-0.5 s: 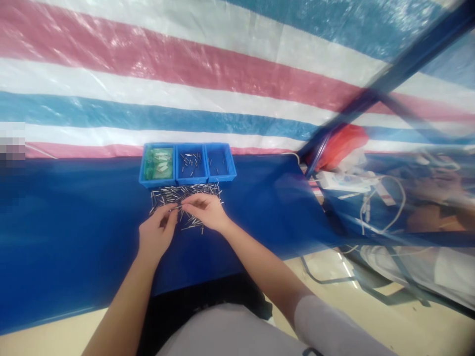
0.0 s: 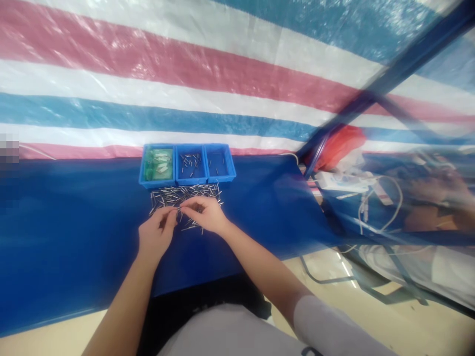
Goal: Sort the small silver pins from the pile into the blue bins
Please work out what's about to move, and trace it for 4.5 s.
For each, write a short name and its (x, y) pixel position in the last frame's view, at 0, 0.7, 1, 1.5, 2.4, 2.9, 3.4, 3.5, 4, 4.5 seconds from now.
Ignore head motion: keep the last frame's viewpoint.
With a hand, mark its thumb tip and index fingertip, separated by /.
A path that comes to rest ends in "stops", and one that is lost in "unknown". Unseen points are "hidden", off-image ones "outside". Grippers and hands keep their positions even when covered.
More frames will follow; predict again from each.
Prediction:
right hand: (182, 210)/(180, 207) (179, 213)/(179, 212) (180, 213)/(177, 208) (211, 181)/(214, 171) (187, 207)/(184, 205) (186, 204)/(188, 199) (184, 209)/(184, 204) stops

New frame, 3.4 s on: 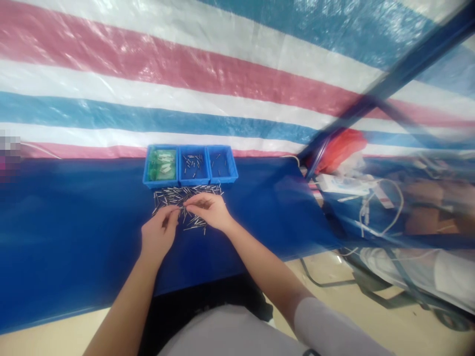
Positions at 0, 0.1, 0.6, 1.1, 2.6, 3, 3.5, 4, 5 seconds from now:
right hand: (187, 208)/(187, 204) (187, 209)/(186, 204) (187, 207)/(187, 204) (186, 208)/(186, 204) (185, 212)/(183, 208) (186, 212)/(186, 207) (185, 210)/(185, 211) (187, 208)/(186, 216) (185, 211)/(185, 208)

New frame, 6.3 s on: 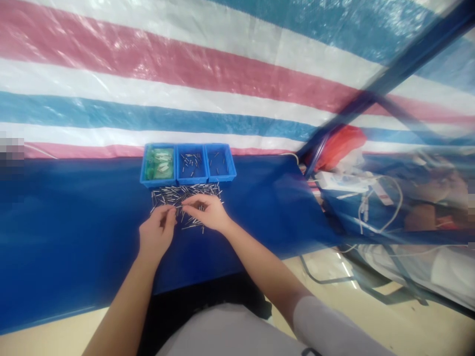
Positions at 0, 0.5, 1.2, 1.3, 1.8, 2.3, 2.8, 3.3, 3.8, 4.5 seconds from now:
right hand: (182, 210)/(182, 205) (183, 209)/(182, 205) (183, 209)/(181, 206) (183, 209)/(181, 206) (182, 211)/(181, 206) (183, 209)/(181, 205) (181, 212)/(182, 210) (183, 207)/(185, 215) (182, 209)/(182, 211) (183, 207)/(185, 214)

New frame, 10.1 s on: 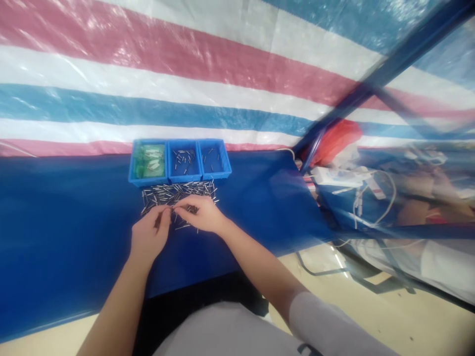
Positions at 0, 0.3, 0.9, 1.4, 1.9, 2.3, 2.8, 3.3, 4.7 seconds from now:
left hand: (168, 212)/(169, 207) (167, 211)/(168, 206) (170, 212)/(171, 208) (170, 216)/(175, 211) (167, 216)/(174, 209) (165, 216)/(171, 207) (163, 214)/(168, 206) (163, 214)/(160, 208) (169, 203)/(162, 199)

